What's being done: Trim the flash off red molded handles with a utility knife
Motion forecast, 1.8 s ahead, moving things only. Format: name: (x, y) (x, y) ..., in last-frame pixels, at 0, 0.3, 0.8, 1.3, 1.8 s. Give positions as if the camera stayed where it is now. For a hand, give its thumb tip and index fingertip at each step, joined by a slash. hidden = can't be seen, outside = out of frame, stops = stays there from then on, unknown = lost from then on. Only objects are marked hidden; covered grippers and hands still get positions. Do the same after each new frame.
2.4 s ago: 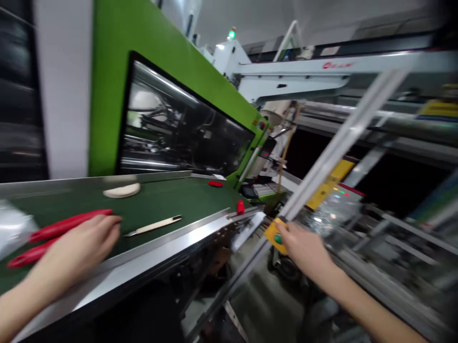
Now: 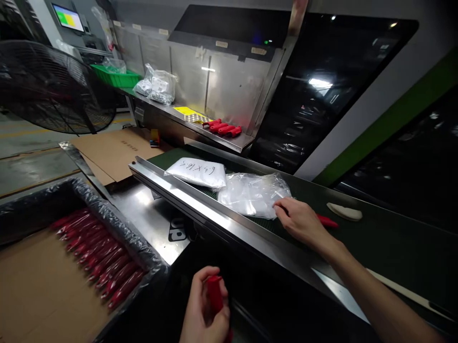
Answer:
red molded handle: (267, 275) (235, 305) outside outside outside
small clear plastic bag: hidden (266, 304) outside outside outside
right hand: (272, 208)/(274, 212) (274, 312)/(269, 322) outside outside outside

